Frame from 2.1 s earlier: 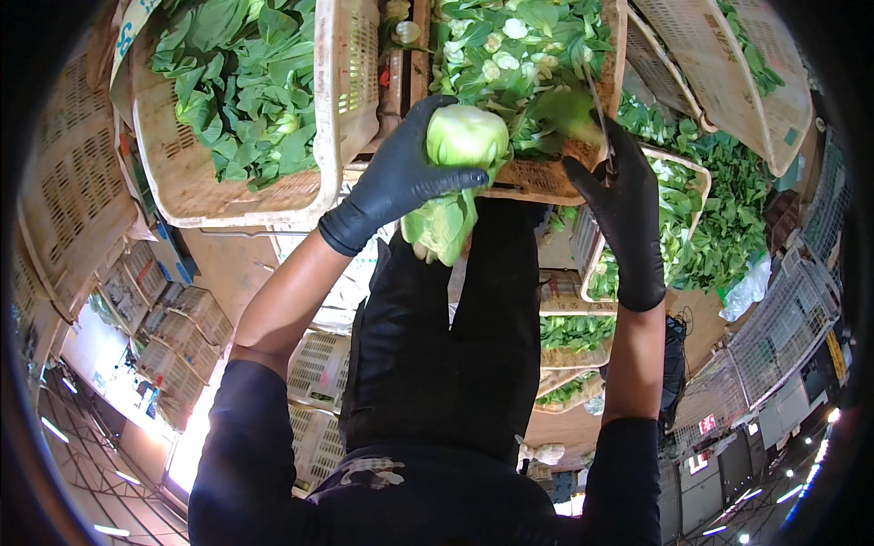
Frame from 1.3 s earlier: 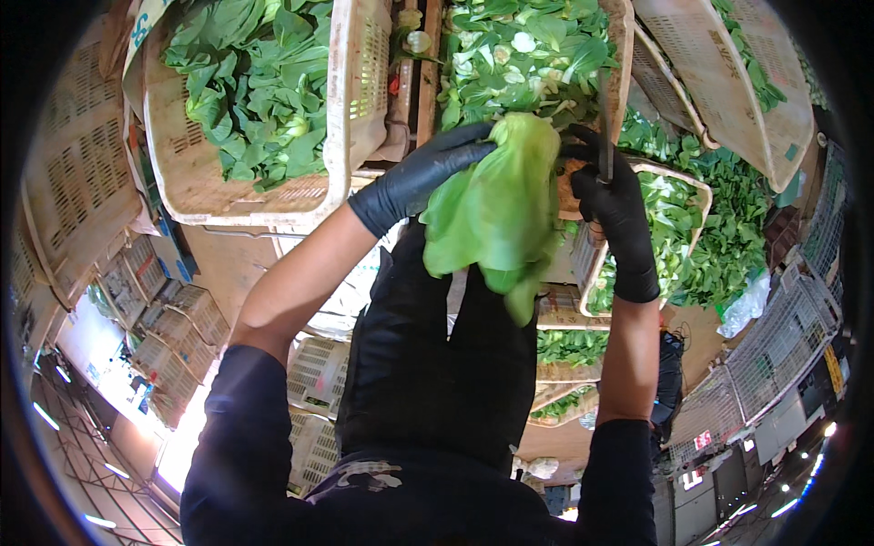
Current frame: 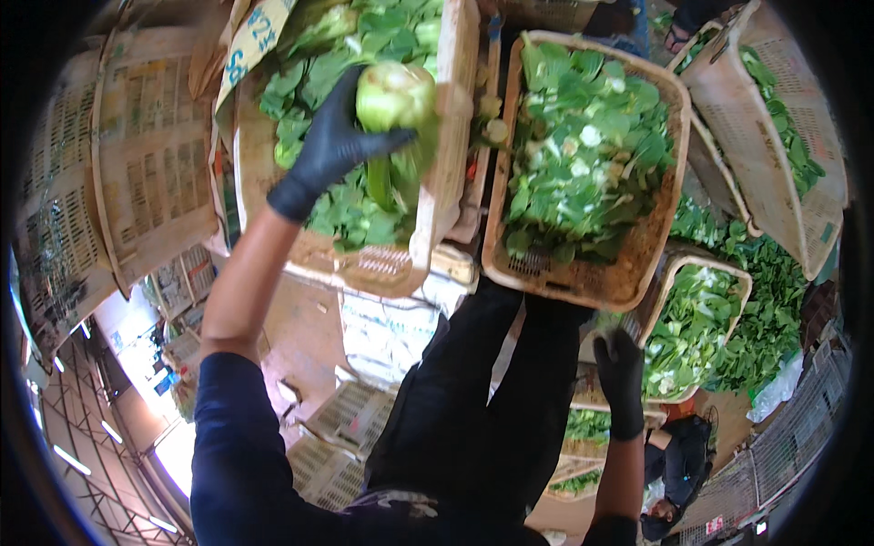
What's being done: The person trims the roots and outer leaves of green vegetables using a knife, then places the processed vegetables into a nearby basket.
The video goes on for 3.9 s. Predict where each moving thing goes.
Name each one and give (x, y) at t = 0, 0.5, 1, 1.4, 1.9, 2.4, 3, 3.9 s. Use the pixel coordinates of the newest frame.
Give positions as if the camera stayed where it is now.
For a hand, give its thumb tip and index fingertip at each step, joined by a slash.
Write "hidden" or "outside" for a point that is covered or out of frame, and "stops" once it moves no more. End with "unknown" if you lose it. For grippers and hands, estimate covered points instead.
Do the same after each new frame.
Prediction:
metal knife: (604, 330) (516, 340) (599, 303) (610, 313) (609, 260) (667, 356) (694, 422) (565, 330)
bok choy head: (396, 120) (507, 318) (554, 323) (584, 349) (553, 315) (583, 319) hidden hidden
bok choy head: hidden hidden hidden hidden hidden (398, 22) (417, 23) (518, 314)
left hand: (417, 137)/(394, 71) (515, 352)/(511, 278) (559, 346)/(562, 271) (558, 293)/(570, 247) (552, 304)/(562, 284) (521, 283)/(543, 231) (441, 47)/(440, 19) (525, 334)/(531, 253)
right hand: (598, 345)/(608, 346) (545, 349)/(564, 341) (569, 350)/(598, 288) (586, 357)/(603, 298) (606, 298)/(614, 270) (629, 324)/(636, 297) (704, 411)/(698, 400) (586, 337)/(604, 337)

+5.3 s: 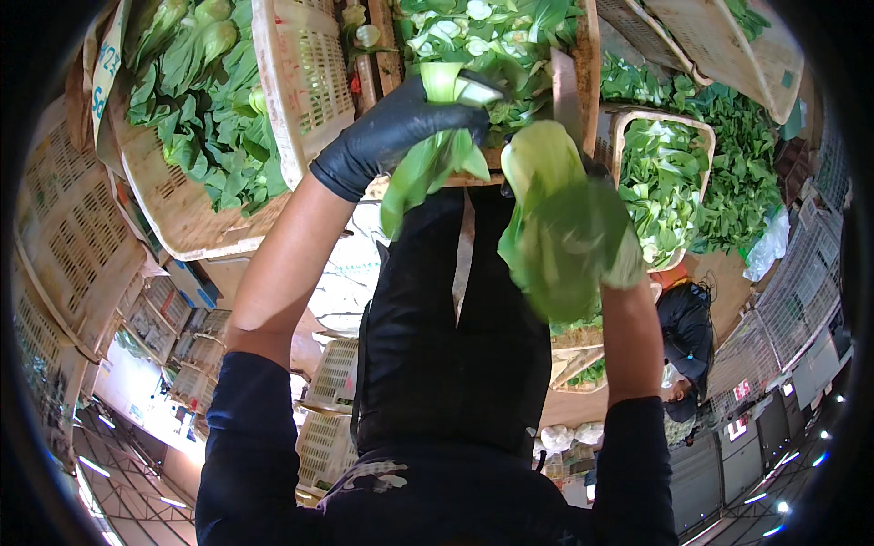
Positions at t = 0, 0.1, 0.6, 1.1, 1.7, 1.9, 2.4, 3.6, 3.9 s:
metal knife: (564, 90) (569, 84) hidden hidden (431, 242) (524, 130) (514, 144) (684, 286) (698, 302)
bok choy head: (557, 212) (564, 189) hidden hidden hidden hidden hidden hidden hidden
bok choy head: (257, 109) (257, 109) (257, 109) (249, 112) (393, 191) (424, 206) (462, 168) hidden hidden
left hand: (475, 119)/(485, 96) (457, 88)/(446, 57) (243, 106)/(229, 86) (277, 105)/(248, 96) (422, 250)/(386, 161) (447, 260)/(418, 157) (461, 203)/(455, 131) (215, 116)/(202, 103) (229, 53)/(212, 26)
right hand: (572, 157)/(546, 145) (582, 153)/(557, 140) (743, 274)/(725, 254) (586, 218)/(587, 222) (482, 233)/(497, 218) (537, 160)/(551, 165) (502, 190)/(506, 139) (730, 239)/(718, 227) (705, 282)/(694, 274)

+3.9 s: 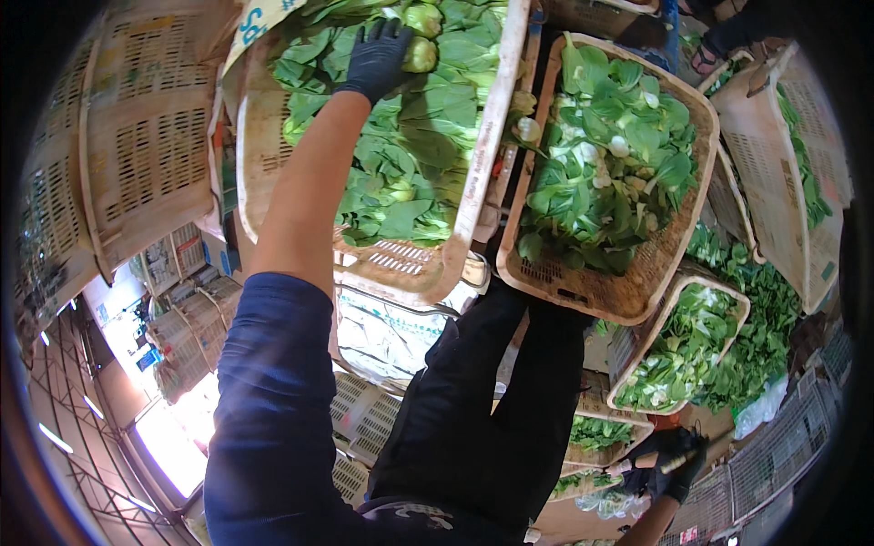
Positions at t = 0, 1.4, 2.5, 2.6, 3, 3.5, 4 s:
metal knife: (691, 452) (674, 330) hidden hidden (698, 464) (695, 389) (627, 310)
bok choy head: (410, 56) (596, 352) (657, 336) (709, 373) hidden hidden hidden
bok choy head: (422, 20) hidden hidden hidden (422, 21) (390, 37) (564, 343)
left hand: (410, 73)/(410, 35) (596, 388)/(602, 310) (564, 247)/(558, 209) (535, 234)/(532, 187) (411, 37)/(424, 14) (388, 53)/outside (570, 365)/(581, 280)
right hand: (703, 437)/(696, 429) (644, 350)/(668, 309) (699, 343)/(694, 326) (720, 373)/(717, 358) (719, 453)/(714, 440) (677, 394)/(677, 379) (565, 360)/(607, 299)

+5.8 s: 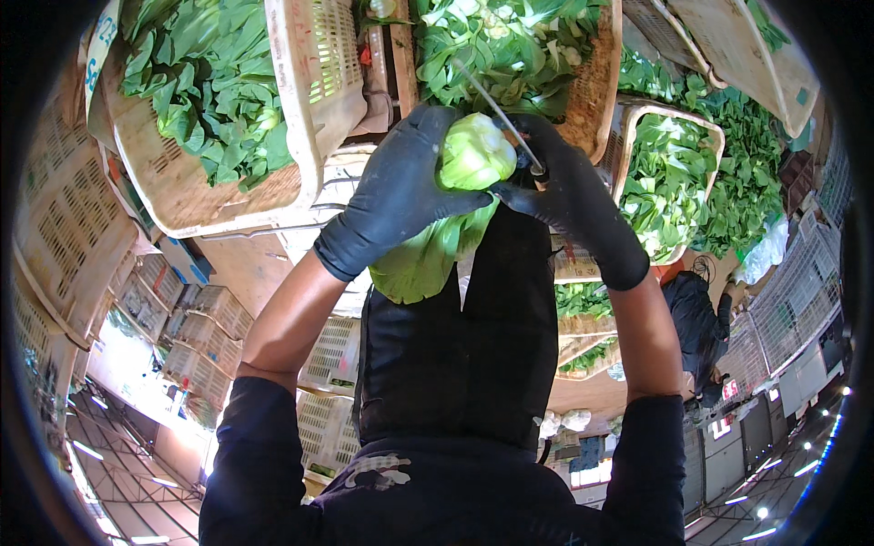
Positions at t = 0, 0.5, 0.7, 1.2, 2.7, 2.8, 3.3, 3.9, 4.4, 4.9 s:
metal knife: (503, 120) (573, 77) (535, 83) (538, 79) (529, 184) (429, 197) (509, 146) (589, 102) (544, 135) (527, 182)
bok choy head: (460, 180) (472, 170) (485, 162) (497, 159) hidden hidden hidden hidden hidden hidden
bok choy head: hidden hidden hidden hidden (204, 74) (289, 109) (469, 179) (492, 158) (527, 199) (486, 172)
left hand: (479, 195)/(459, 119) (468, 197)/(467, 110) (463, 177)/(469, 112) (478, 127)/(476, 103) (221, 97)/(201, 43) (314, 148)/(281, 75) (476, 213)/(448, 124) (513, 205)/(490, 108) (484, 122)/(483, 79) (502, 194)/(485, 127)
right hand: (500, 193)/(505, 134) (545, 141)/(546, 107) (522, 170)/(523, 123) (535, 133)/(538, 115) (531, 206)/(553, 203) (468, 188)/(494, 176) (575, 135)/(586, 138) (575, 154)/(587, 96) (542, 213)/(552, 140) (545, 198)/(572, 194)

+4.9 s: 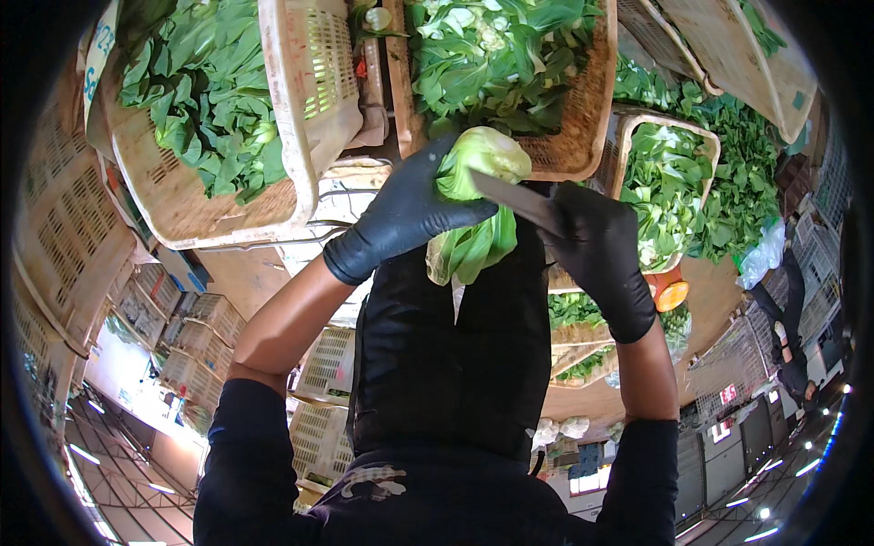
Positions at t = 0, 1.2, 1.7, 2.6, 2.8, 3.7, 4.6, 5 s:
metal knife: (519, 201) hidden (718, 355) (632, 266) (519, 167) (477, 231) (564, 78) (554, 62)
bok choy head: hidden hidden hidden hidden (184, 154) (460, 214) (461, 151) (472, 149)
left hand: (494, 214)/(478, 145) outside unknown
right hand: (537, 217)/(564, 213) (726, 320)/(726, 313) (706, 350)/(704, 348) (613, 278)/(623, 257) (470, 260)/(495, 166) (523, 243)/(541, 232) (550, 146)/(564, 91) (522, 140)/(528, 72)

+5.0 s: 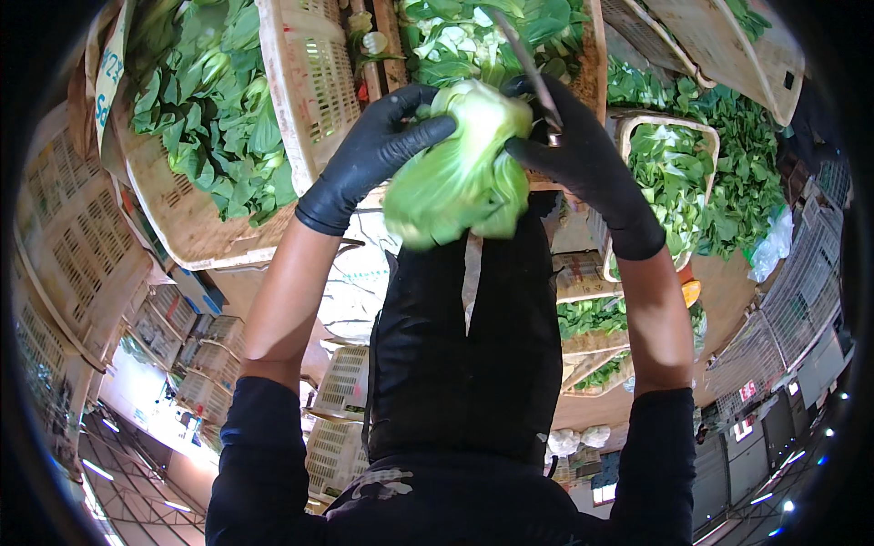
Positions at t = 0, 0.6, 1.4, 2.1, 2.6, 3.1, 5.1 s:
metal knife: (533, 75) (520, 92) (505, 113) (488, 128) (556, 108) (526, 150) hidden
bok choy head: (464, 164) (468, 183) (480, 169) (467, 185) (473, 193) (483, 200) hidden
left hand: (454, 133)/(445, 95) (459, 183)/(455, 127) (495, 215)/(454, 114) (483, 201)/(476, 134) (453, 174)/(473, 125) (498, 222)/(490, 164) (301, 78)/(283, 75)
right hand: (509, 152)/(511, 87) (554, 131)/(566, 106) (479, 193)/(507, 124) (508, 191)/(505, 136) (530, 190)/(543, 107) (522, 200)/(522, 150) (747, 264)/(746, 264)

